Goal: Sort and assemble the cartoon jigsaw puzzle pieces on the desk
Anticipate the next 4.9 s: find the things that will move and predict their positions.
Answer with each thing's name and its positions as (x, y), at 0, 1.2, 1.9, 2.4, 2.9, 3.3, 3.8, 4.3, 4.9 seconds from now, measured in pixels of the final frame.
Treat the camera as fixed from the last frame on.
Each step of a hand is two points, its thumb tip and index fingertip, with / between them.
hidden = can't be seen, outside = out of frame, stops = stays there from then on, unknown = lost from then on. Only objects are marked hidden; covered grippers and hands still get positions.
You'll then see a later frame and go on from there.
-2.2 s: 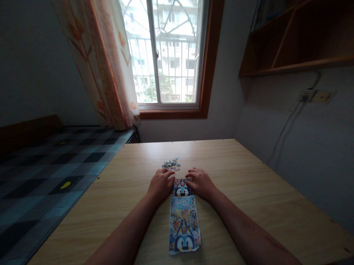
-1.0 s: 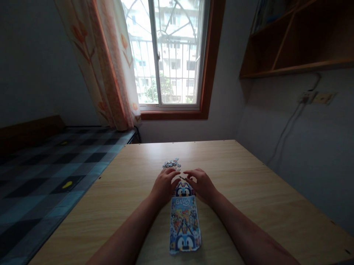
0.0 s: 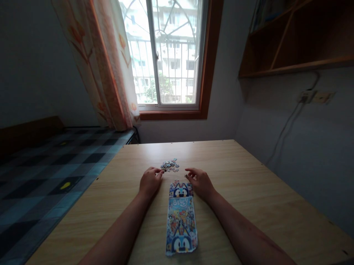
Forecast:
small jigsaw piece: (186, 176) (189, 171) (179, 168) (179, 167) (179, 168) (180, 166) (181, 166) (179, 167) (184, 165)
left hand: (161, 171)/(162, 173) (178, 171)/(179, 169) (177, 171)/(179, 167) (176, 171)/(177, 167) (174, 170)/(175, 167) (168, 168)/(169, 164) (168, 168)/(171, 163) (175, 169)/(177, 167) (167, 167)/(169, 161)
right hand: (188, 177)/(185, 171) (189, 172)/(189, 168) (179, 170)/(179, 165) (179, 169)/(178, 165) (178, 169)/(180, 168) (181, 166)/(180, 165) (180, 167)/(180, 165) (179, 169)/(179, 166) (184, 165)/(182, 163)

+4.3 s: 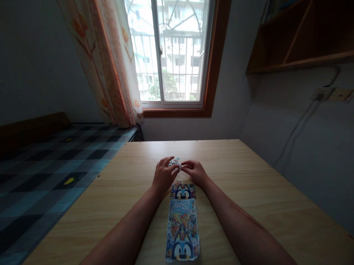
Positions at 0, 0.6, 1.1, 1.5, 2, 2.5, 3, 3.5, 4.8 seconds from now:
left hand: (177, 169)/(179, 167) (169, 166)/(171, 160) (175, 168)/(175, 170) (176, 170)/(174, 174) (176, 173)/(175, 176) (175, 174)/(174, 178) (176, 176)/(176, 179) stops
right hand: (181, 168)/(181, 165) (187, 165)/(184, 163) (190, 165)/(186, 162) (192, 182)/(184, 179) (194, 179)/(188, 179) (193, 183)/(186, 180) (192, 186)/(187, 183) (195, 185)/(190, 182) (195, 183)/(191, 184)

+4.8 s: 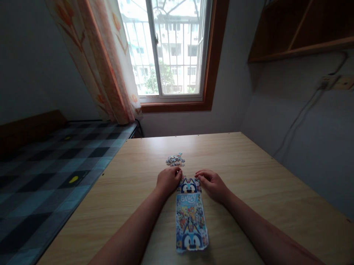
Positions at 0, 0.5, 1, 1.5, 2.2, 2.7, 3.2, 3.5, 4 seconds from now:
left hand: (181, 172)/(180, 175) (180, 172)/(180, 176) (180, 172)/(181, 175) (179, 170)/(180, 173) (184, 176)/(183, 175) (185, 178)/(184, 176) (184, 178)/(182, 175) (183, 178)/(181, 175) (176, 167)/(178, 167)
right hand: (199, 177)/(196, 178) (200, 175)/(196, 177) (196, 181)/(192, 179) (193, 183)/(189, 177) (195, 190)/(189, 176) (193, 191)/(189, 179) stops

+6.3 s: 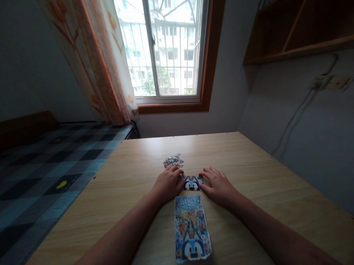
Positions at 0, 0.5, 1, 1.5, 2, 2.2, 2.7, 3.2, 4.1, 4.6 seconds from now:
left hand: (183, 181)/(184, 176) (187, 183)/(186, 177) (187, 183)/(187, 178) (187, 183)/(186, 179) (187, 183)/(187, 179) (187, 184)/(187, 179) (187, 183)/(187, 179) (194, 183)/(193, 182) (192, 179)/(192, 181) (192, 179)/(192, 182)
right hand: (201, 185)/(199, 176) (202, 191)/(203, 181) (202, 192)/(203, 181) (203, 190)/(202, 183) (203, 182)/(202, 180) (203, 181)/(202, 178) (203, 175)/(204, 171) (199, 183)/(199, 176) (200, 181)/(199, 168) (201, 181)/(200, 169)

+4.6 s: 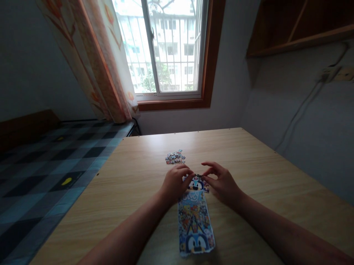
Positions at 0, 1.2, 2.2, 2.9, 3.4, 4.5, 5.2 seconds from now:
small dark jigsaw piece: (199, 176) (204, 172) (202, 173) (204, 170) (203, 169) hidden hidden
left hand: (194, 175)/(194, 178) (171, 158)/(172, 157) (201, 180)/(198, 173) (173, 163)/(175, 158) (167, 160)/(169, 153) (170, 162)/(175, 162) (191, 180)/(189, 176)
right hand: (203, 177)/(202, 165) (205, 172)/(206, 161) (203, 175)/(203, 165) (204, 172)/(206, 169) (205, 169)/(204, 167) (192, 155)/(190, 153) (206, 187)/(203, 183)

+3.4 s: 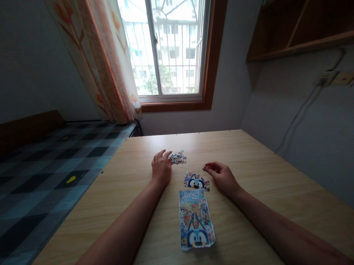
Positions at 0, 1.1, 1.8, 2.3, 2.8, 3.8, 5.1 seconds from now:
left hand: (169, 159)/(171, 153) (172, 161)/(177, 161) (192, 179)/(190, 175) (192, 179)/(192, 170) (192, 179)/(192, 169) (199, 185)/(205, 185) (195, 181)/(198, 184)
right hand: (206, 169)/(204, 167) (193, 155)/(191, 153) (207, 186)/(204, 182) (209, 184)/(206, 182) (211, 182)/(206, 182) (209, 182)/(206, 184) (211, 169)/(208, 165)

